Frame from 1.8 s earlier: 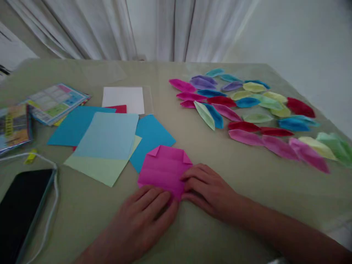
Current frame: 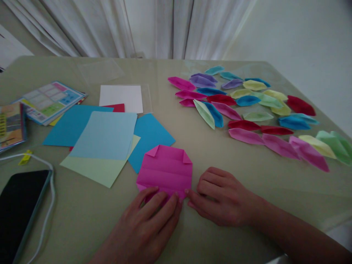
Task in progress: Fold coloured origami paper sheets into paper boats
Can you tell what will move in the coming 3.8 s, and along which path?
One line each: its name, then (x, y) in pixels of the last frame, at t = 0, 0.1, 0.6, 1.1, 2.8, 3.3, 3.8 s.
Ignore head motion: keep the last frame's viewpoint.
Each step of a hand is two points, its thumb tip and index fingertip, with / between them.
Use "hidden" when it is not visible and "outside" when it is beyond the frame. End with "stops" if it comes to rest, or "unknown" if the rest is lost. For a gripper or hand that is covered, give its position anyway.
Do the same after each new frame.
left hand: (173, 223)/(183, 206) (173, 224)/(182, 207) (174, 224)/(183, 209) (175, 232)/(182, 214) unknown
right hand: (190, 197)/(197, 201) (188, 201)/(196, 205) (186, 208)/(193, 208) (191, 201)/(197, 207) (188, 198)/(193, 204) stops

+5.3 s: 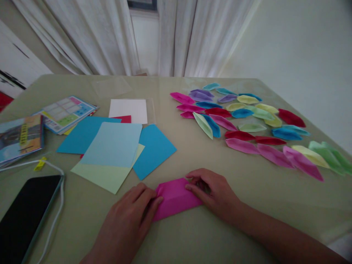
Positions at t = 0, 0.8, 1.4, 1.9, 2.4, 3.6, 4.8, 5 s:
magenta origami paper sheet: (176, 198) (176, 202) (177, 203) (177, 202) (191, 237) (185, 217) (175, 186) (174, 185)
left hand: (160, 199)/(160, 203) (162, 200)/(161, 197) (159, 194)/(158, 208) (164, 197)/(162, 212) (178, 222)/(173, 244) (183, 228)/(170, 248) (153, 199)/(160, 189) (153, 197)/(158, 185)
right hand: (187, 186)/(186, 181) (187, 191)/(187, 189) (191, 187)/(191, 197) (189, 187)/(191, 195) (184, 217)/(185, 215) (193, 200)/(192, 214) (197, 183)/(191, 184) (197, 186)/(191, 185)

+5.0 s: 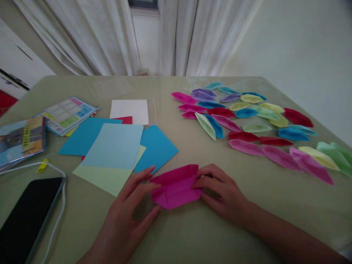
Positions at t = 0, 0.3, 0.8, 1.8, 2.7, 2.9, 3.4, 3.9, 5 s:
magenta origami paper sheet: (176, 187) (177, 189) (177, 190) (178, 187) (184, 185) (184, 186) (183, 183) stops
left hand: (155, 200)/(159, 187) (155, 196)/(155, 190) (157, 197)/(160, 192) (158, 211)/(170, 200) (159, 214)/(177, 211) (159, 215)/(176, 212) (153, 217)/(179, 210) (157, 217)/(177, 211) (164, 219)/(177, 214)
right hand: (199, 188)/(193, 188) (197, 185)/(195, 184) (195, 183)/(189, 177) (188, 202)/(182, 195) (183, 215)/(180, 213) (182, 216)/(183, 217) (182, 200)/(183, 201) (183, 198)/(185, 201) (184, 197)/(186, 201)

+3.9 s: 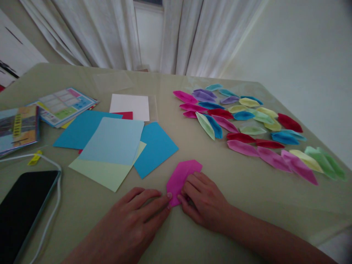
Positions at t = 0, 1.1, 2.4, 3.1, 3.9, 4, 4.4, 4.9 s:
magenta origami paper sheet: (181, 180) (180, 181) (181, 180) (181, 179) (172, 173) (176, 174) (180, 166) (181, 165)
left hand: (155, 213)/(175, 207) (162, 215)/(174, 210) (161, 210)/(181, 206) (163, 215)/(181, 209) (148, 189)/(159, 181) (148, 185)/(164, 178) (179, 184)/(187, 176) (176, 177)/(184, 174)
right hand: (181, 195)/(183, 198) (182, 195)/(183, 198) (177, 199)/(182, 195) (180, 194)/(182, 192) (194, 184)/(189, 179) (193, 188)/(191, 181) (191, 184)/(192, 183) (191, 188)/(189, 178)

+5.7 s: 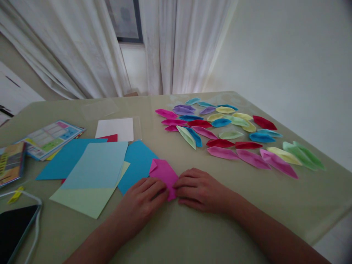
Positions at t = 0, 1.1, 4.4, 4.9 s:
magenta origami paper sheet: (164, 177) (164, 174) (165, 193) (163, 179)
left hand: (164, 195)/(170, 193) (163, 188)/(163, 192) outside (150, 183)/(153, 179)
right hand: (177, 202)/(176, 197) (178, 211)/(173, 200) outside/(205, 263) (174, 184)/(172, 168)

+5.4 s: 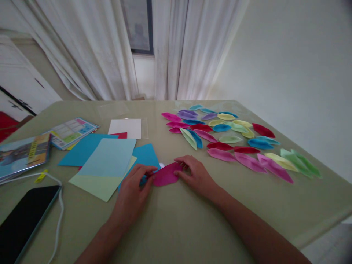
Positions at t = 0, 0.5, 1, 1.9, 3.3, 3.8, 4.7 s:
left hand: (154, 174)/(157, 170) (157, 172)/(153, 165) (154, 174)/(158, 165) (168, 188)/(171, 180) (164, 181)/(155, 167) (167, 184)/(165, 168) (153, 169)/(152, 168)
right hand: (175, 171)/(174, 161) (178, 162)/(180, 164) (180, 161)/(182, 160) (178, 170)/(176, 171) (174, 189)/(171, 184) (175, 180)/(171, 181) (177, 174)/(177, 159)

